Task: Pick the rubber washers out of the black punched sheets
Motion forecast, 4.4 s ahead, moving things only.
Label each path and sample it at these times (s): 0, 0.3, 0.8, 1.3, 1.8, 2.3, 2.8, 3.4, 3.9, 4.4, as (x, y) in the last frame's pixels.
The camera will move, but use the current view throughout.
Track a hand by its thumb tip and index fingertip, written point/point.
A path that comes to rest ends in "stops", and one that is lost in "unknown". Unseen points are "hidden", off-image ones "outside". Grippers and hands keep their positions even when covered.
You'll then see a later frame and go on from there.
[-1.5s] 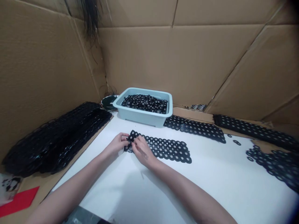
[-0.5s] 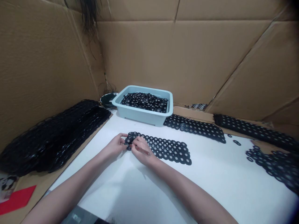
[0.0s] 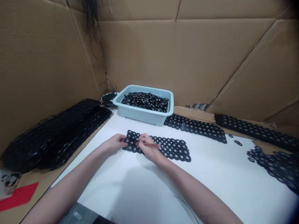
left hand: (129, 145)/(129, 146) (130, 144)/(130, 146) (134, 142)/(134, 143) (132, 149)/(134, 141) (131, 147)/(132, 141) (131, 147)/(132, 144) (134, 148)/(136, 144) (132, 144)/(128, 146) (132, 143)/(127, 145) (132, 141)/(130, 143)

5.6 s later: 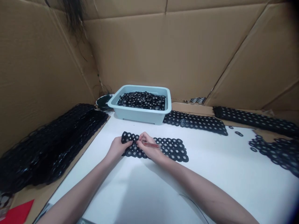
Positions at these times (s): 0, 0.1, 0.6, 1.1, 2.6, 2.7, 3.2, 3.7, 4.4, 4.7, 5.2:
black punched rubber sheet: (156, 147) (156, 146) (153, 147) (153, 147) (153, 145) (150, 146) (151, 147) (152, 143) (151, 143) (150, 143) (148, 143)
slim reddish picking tool: (149, 144) (148, 144) (151, 141) (149, 142) (146, 146) (146, 146) (150, 146) (151, 147) (154, 143) (150, 151) (151, 145)
left hand: (132, 142)/(130, 145) (133, 143)/(131, 146) (127, 138)/(130, 134) (131, 139)/(132, 138) (134, 141)/(134, 144) (134, 144)/(133, 143) (133, 147)/(133, 139) (134, 147)/(131, 140) (134, 147)/(131, 145) (134, 148)/(133, 146) (130, 146)/(129, 143)
right hand: (140, 141)/(139, 141) (140, 142)/(139, 141) (138, 139)/(140, 140) (140, 138)/(140, 137) (138, 141)/(138, 144) (139, 140)/(140, 145) (138, 145)/(140, 149) (141, 141)/(143, 145) (142, 143)/(145, 148) (138, 144)/(139, 144) (139, 145)/(141, 151)

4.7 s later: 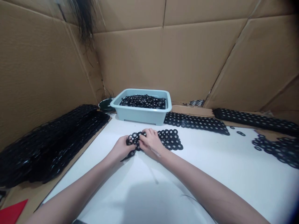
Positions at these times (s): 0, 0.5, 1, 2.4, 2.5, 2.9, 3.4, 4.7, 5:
black punched rubber sheet: (151, 141) (149, 141) (148, 142) (148, 142) (147, 142) (146, 141) (145, 140) (146, 143) (146, 145)
slim reddish picking tool: (152, 149) (153, 143) (151, 145) (150, 147) (148, 147) (156, 140) (155, 143) (158, 138) (157, 139)
left hand: (135, 146)/(134, 144) (131, 144)/(130, 140) (132, 151)/(129, 146) (133, 151)/(132, 147) (133, 151)/(133, 148) (133, 150)/(131, 142) (133, 149)/(132, 146) (134, 140)/(132, 141) (136, 141)/(135, 140)
right hand: (139, 142)/(140, 142) (140, 143)/(142, 149) (139, 145)/(143, 152) (138, 146)/(142, 151) (137, 145)/(142, 150) (145, 142)/(146, 149) (141, 144)/(145, 150) (144, 137)/(147, 143) (144, 137)/(148, 143)

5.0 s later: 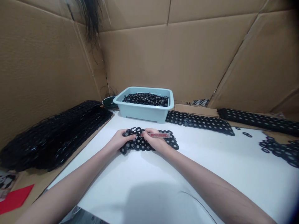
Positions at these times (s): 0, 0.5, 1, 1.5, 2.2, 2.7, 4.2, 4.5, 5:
black punched rubber sheet: (146, 140) (146, 141) (145, 143) (145, 145) (143, 146) (145, 151) (144, 142) stops
slim reddish picking tool: (157, 135) (158, 135) (156, 138) (160, 132) (157, 136) hidden (158, 137) (161, 130) (160, 133)
left hand: (137, 136)/(136, 136) (136, 135)/(134, 137) (135, 135)/(135, 134) (132, 135)/(131, 137) (137, 136)/(136, 137) (140, 141)/(141, 143) (141, 137)/(140, 137) (139, 142)/(138, 142) (139, 139)/(140, 139)
right hand: (145, 132)/(148, 139) (143, 133)/(144, 139) (142, 133)/(143, 139) (148, 130)/(146, 139) (145, 132)/(140, 138) (150, 129)/(152, 134) (145, 131)/(149, 137) (148, 132)/(150, 139) (147, 134)/(149, 141)

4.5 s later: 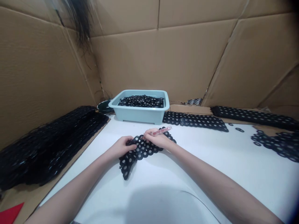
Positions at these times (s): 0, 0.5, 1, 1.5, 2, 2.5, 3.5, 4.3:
black punched rubber sheet: (143, 147) (141, 145) (140, 147) (139, 144) (139, 143) (138, 142) stops
slim reddish picking tool: (159, 132) (158, 135) (152, 144) (157, 137) (157, 135) (148, 143) (154, 141) (156, 137)
left hand: (137, 146)/(137, 146) (137, 143)/(138, 142) (137, 144)/(139, 145) (129, 150)/(136, 140) (133, 146)/(135, 144) (134, 145)/(133, 139) (133, 147)/(133, 144) (135, 149)/(135, 145)
right hand: (146, 134)/(149, 141) (144, 137)/(147, 144) (141, 139)/(144, 145) (142, 135)/(145, 143) (143, 138)/(147, 145) (138, 141)/(140, 146) (140, 142)/(143, 150) (145, 141)/(148, 147)

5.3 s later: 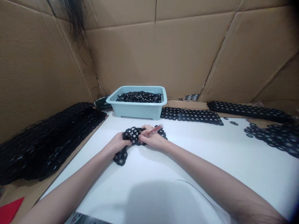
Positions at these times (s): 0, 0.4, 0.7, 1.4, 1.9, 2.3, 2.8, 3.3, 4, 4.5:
black punched rubber sheet: (137, 136) (137, 136) (137, 136) (137, 137) (137, 136) (138, 138) (138, 138) (139, 144) stops
slim reddish picking tool: (153, 131) (151, 129) (150, 128) (150, 128) (154, 128) (150, 131) (156, 126) (146, 133) (158, 125) (155, 131)
left hand: (132, 143)/(134, 139) (131, 142)/(134, 139) (134, 142)/(135, 139) (136, 138)/(136, 136) (134, 137)/(134, 135) (137, 140)/(138, 141) (132, 137)/(133, 131) (135, 138)/(133, 133) (130, 133)/(132, 128) (133, 133)/(133, 133)
right hand: (141, 136)/(142, 143) (141, 135)/(143, 143) (141, 135)/(143, 143) (139, 134)/(142, 142) (141, 131)/(143, 139) (139, 133)/(145, 138) (143, 129)/(145, 135) (137, 133)/(138, 139) (144, 125)/(144, 134) (140, 129)/(141, 136)

